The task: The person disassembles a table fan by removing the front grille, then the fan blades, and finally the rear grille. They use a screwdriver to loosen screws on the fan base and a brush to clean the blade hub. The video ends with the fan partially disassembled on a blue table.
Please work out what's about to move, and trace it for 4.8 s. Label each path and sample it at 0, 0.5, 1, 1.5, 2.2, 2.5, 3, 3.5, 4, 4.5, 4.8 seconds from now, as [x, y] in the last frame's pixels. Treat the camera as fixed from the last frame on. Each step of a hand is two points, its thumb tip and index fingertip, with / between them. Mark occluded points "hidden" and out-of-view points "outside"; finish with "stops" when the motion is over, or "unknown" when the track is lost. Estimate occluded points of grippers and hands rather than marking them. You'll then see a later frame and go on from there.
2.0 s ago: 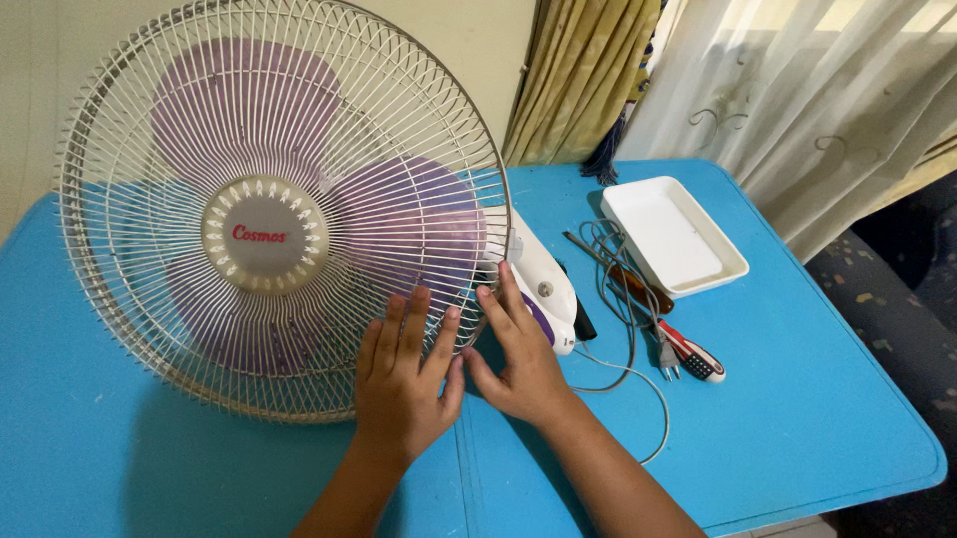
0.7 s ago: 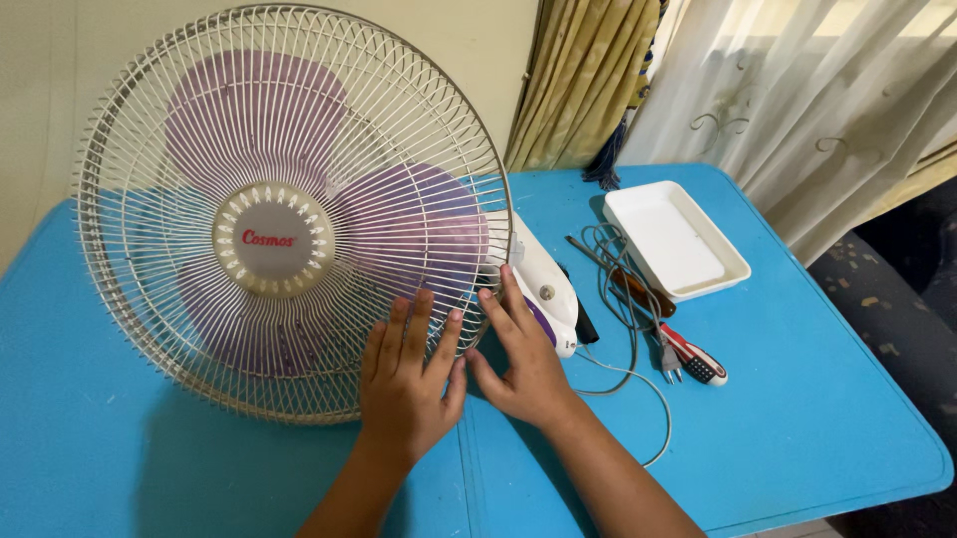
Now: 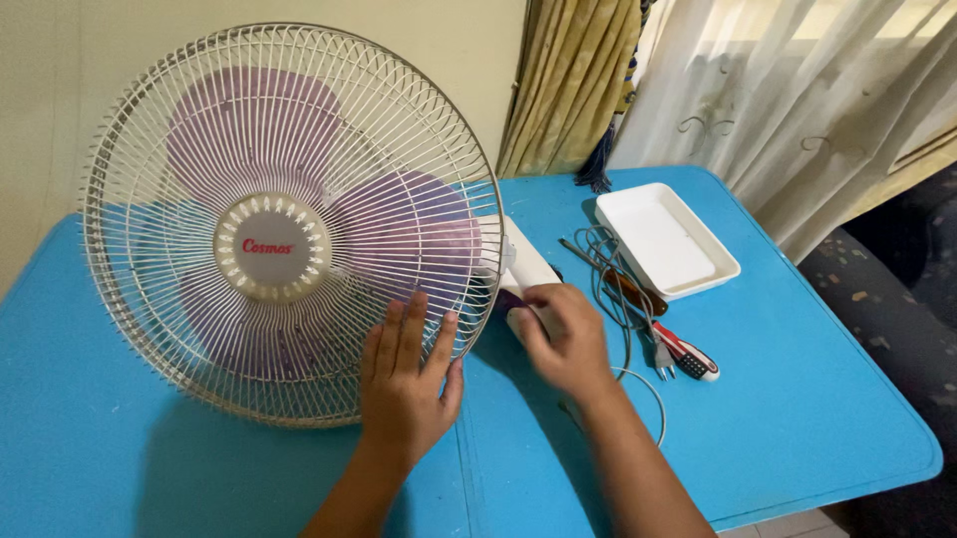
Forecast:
screwdriver with stars-and-stripes handle: [667, 338] [669, 332] [696, 362] [523, 369] [512, 352] stops
left hand: [458, 362]/[452, 315] [500, 344]/[502, 309] [513, 305]/[508, 263] [509, 293]/[506, 243] [497, 252]/[500, 255] [479, 242]/[496, 250] [485, 240]/[500, 249] [496, 241]/[498, 246] [507, 254]/[506, 244] stops
right hand: [522, 314]/[527, 294] [668, 341]/[674, 333] [706, 374]/[711, 386] [528, 373]/[505, 375] [506, 363]/[495, 352] [502, 363]/[495, 348] [495, 355]/[487, 341] [509, 355]/[489, 352] [508, 357]/[477, 360] [503, 353]/[491, 346] [512, 351]/[482, 364]

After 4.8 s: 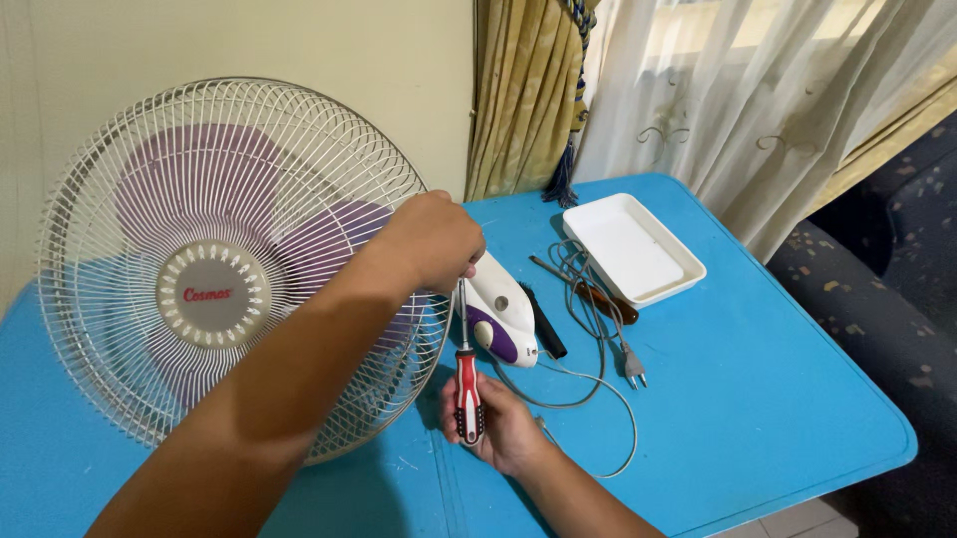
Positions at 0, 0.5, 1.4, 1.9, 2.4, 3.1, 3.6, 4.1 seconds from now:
left hand: [465, 275]/[456, 266] [469, 278]/[466, 267] [471, 276]/[470, 268] [471, 278]/[470, 270] [473, 280]/[472, 271] [447, 241]/[441, 236] [455, 233]/[438, 212] [454, 233]/[439, 210]
right hand: [478, 371]/[449, 388] [489, 370]/[449, 388] [479, 377]/[462, 378] [482, 373]/[472, 369] [478, 374]/[461, 379] [480, 378]/[457, 382] [473, 383]/[463, 371] [477, 386]/[464, 372]

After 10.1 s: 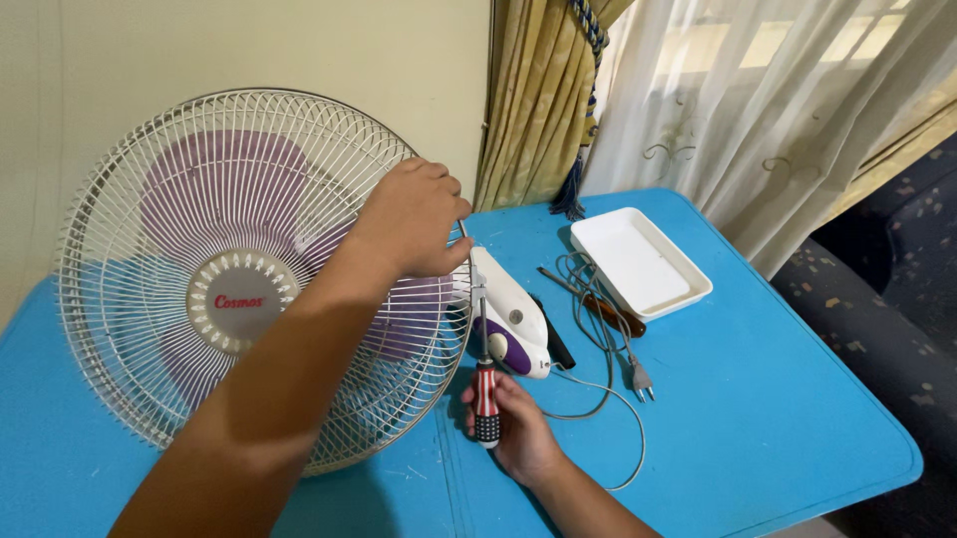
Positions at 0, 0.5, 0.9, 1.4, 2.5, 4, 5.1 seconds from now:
right hand: [496, 386]/[479, 381] [479, 391]/[476, 373] [490, 387]/[473, 375] [484, 393]/[474, 382] [491, 391]/[470, 376] [486, 390]/[468, 378] [469, 399]/[480, 380]

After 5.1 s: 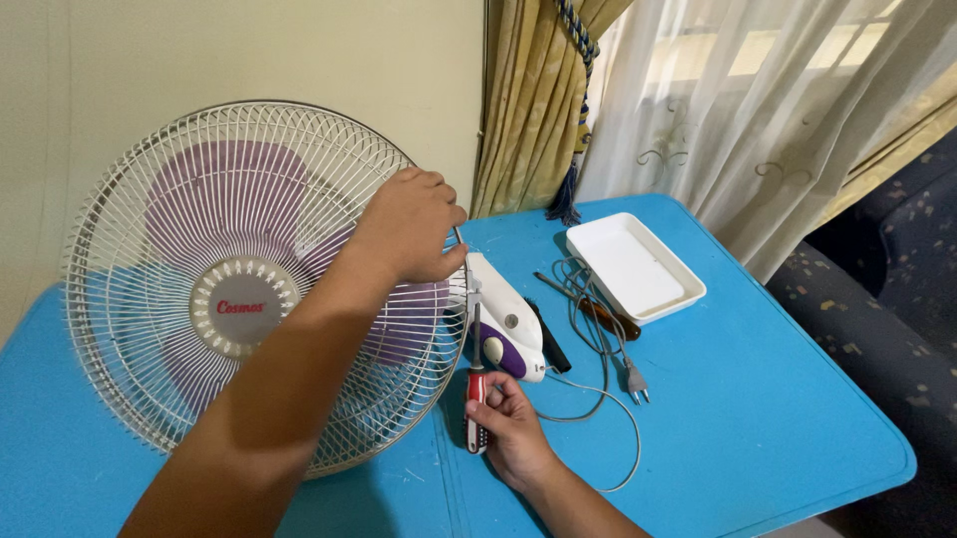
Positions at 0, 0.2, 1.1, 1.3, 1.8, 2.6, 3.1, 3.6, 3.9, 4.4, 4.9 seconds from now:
screwdriver with stars-and-stripes handle: [477, 383] [479, 383] [478, 382] [480, 382] [476, 382] [480, 381] [488, 386] [641, 398] [659, 396] [648, 392] [648, 395]
round wire front grille with Cosmos badge: [247, 306] [247, 306] [247, 306] [247, 306] [247, 306] [247, 306] [247, 306] [253, 294] [270, 318] [252, 314] [250, 299]
white table fan with purple blades: [295, 294] [295, 294] [295, 294] [295, 294] [295, 294] [295, 294] [295, 294] [315, 291] [328, 297] [313, 293] [311, 288]
left hand: [461, 251]/[451, 225] [462, 249]/[452, 224] [463, 249]/[454, 224] [462, 250]/[452, 225] [461, 250]/[451, 225] [461, 248]/[452, 223] [467, 246]/[457, 221] [442, 192]/[426, 179] [399, 150]/[388, 136] [384, 144]/[381, 139] [222, 96]/[204, 71]
right hand: [470, 404]/[480, 385] [470, 402]/[478, 388] [469, 399]/[473, 380] [477, 397]/[480, 384] [479, 393]/[478, 382] [489, 383]/[464, 383] [479, 400]/[485, 389] [639, 420]/[645, 401] [660, 414]/[668, 395] [640, 388]/[652, 365] [465, 277]/[462, 263]

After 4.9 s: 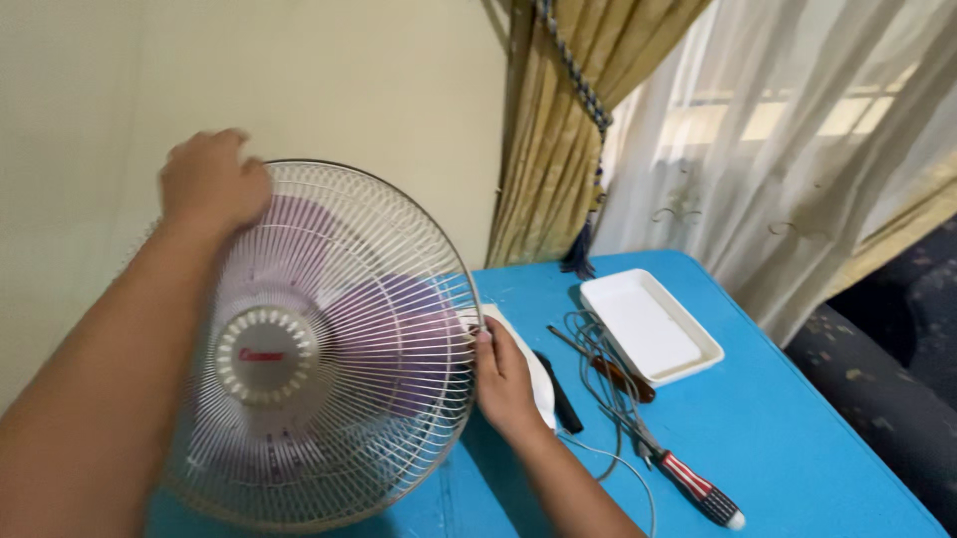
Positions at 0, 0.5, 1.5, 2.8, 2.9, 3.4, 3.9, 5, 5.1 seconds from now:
round wire front grille with Cosmos badge: [269, 354] [298, 355] [301, 358] [309, 356] [312, 364] [312, 360] [310, 361] [319, 430] [319, 437]
white table fan with purple blades: [329, 344] [344, 352] [342, 355] [346, 348] [348, 356] [347, 353] [346, 351] [332, 323] [329, 323]
left hand: [258, 162]/[243, 139] [159, 230]/[171, 246] [147, 246]/[162, 249] [161, 247]/[184, 248] [161, 241]/[182, 249] [145, 248]/[161, 241] [158, 246]/[173, 249] [296, 214]/[270, 179] [305, 231]/[284, 211]
right hand: [480, 334]/[477, 319] [498, 332]/[491, 331] [501, 331]/[491, 327] [434, 214]/[458, 231] [417, 204]/[451, 212] [431, 193]/[451, 212] [428, 192]/[446, 203] [371, 261]/[400, 241] [360, 299]/[392, 274]

